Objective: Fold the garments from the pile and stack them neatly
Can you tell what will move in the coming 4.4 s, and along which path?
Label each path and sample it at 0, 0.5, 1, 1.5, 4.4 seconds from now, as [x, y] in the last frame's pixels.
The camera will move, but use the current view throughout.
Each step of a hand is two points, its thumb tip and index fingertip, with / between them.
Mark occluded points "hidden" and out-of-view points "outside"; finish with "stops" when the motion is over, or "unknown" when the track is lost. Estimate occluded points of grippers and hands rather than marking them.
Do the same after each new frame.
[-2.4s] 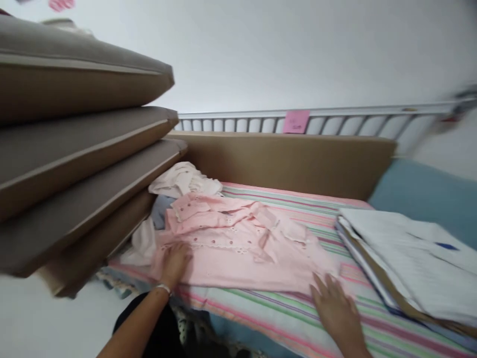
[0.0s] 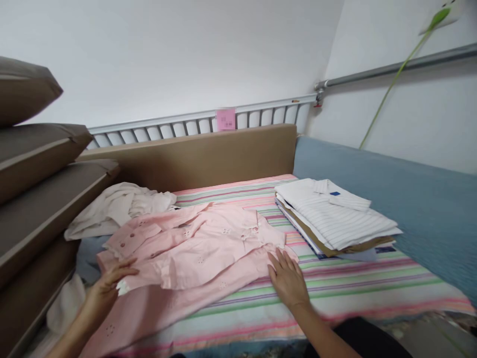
left hand: [121, 285]/[135, 273] [115, 306]/[126, 296] [100, 334]/[121, 311] [169, 305]/[171, 285] [116, 273]/[112, 264]
right hand: [272, 267]/[269, 253] [272, 268]/[270, 256] [274, 267]/[277, 258] [237, 272]/[233, 253] [242, 261]/[238, 251]

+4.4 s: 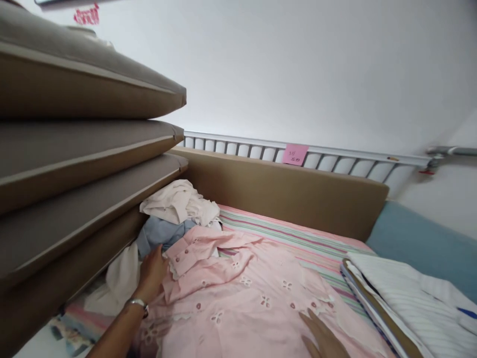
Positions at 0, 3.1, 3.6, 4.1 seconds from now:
pink embroidered blouse: [242, 296] [243, 297] [241, 280] [241, 284]
right hand: [298, 327]/[291, 309] [332, 306]/[321, 297] [280, 245]/[280, 249] [279, 244]/[276, 250]

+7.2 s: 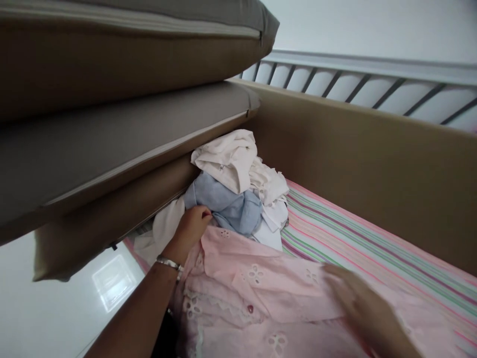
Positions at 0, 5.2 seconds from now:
right hand: [330, 280]/[322, 270] [432, 305]/[436, 317]

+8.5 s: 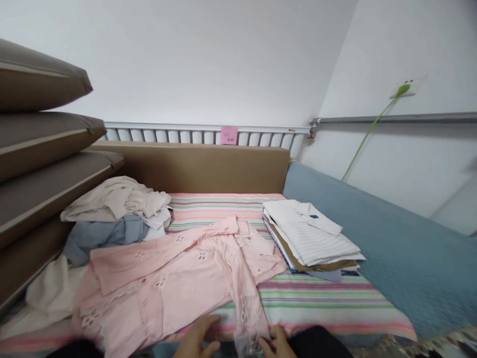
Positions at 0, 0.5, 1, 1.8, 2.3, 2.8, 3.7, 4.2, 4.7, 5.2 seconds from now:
pink embroidered blouse: [187, 273] [186, 278] [182, 267] [195, 273] [193, 272] [191, 268] [193, 273] [213, 259] [221, 263] [218, 262]
left hand: [216, 346]/[220, 318] outside/[228, 305] [195, 277]/[198, 284] [149, 245]/[151, 250] [136, 264]/[136, 264] [125, 268]/[123, 265] [95, 305]/[94, 308] [158, 250]/[160, 238] [168, 268]/[169, 258] [175, 320]/[181, 301]

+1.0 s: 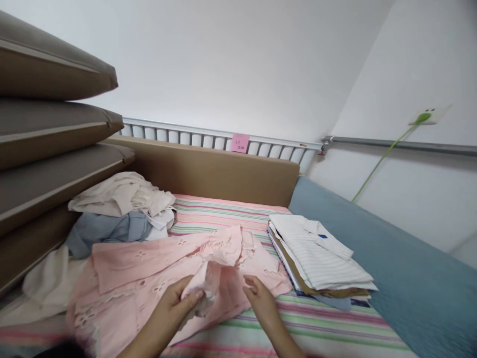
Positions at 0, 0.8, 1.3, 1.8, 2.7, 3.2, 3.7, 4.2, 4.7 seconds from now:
pink embroidered blouse: [186, 273] [196, 280] [194, 279] [193, 274] [195, 281] [218, 268] [225, 273] stops
left hand: [204, 288]/[204, 295] [154, 245]/[155, 251] [137, 263]/[137, 264] [125, 266]/[124, 263] [91, 302]/[89, 305] [162, 252]/[164, 239] [170, 272]/[171, 260] [172, 330]/[180, 310] [153, 310]/[158, 299]
right hand: [245, 285]/[242, 277] [234, 239]/[230, 240] [229, 235]/[228, 239] [176, 271]/[176, 258] [131, 278]/[141, 267] [179, 248]/[166, 249] [199, 259]/[198, 247] [207, 267]/[206, 248] [170, 347]/[164, 315]

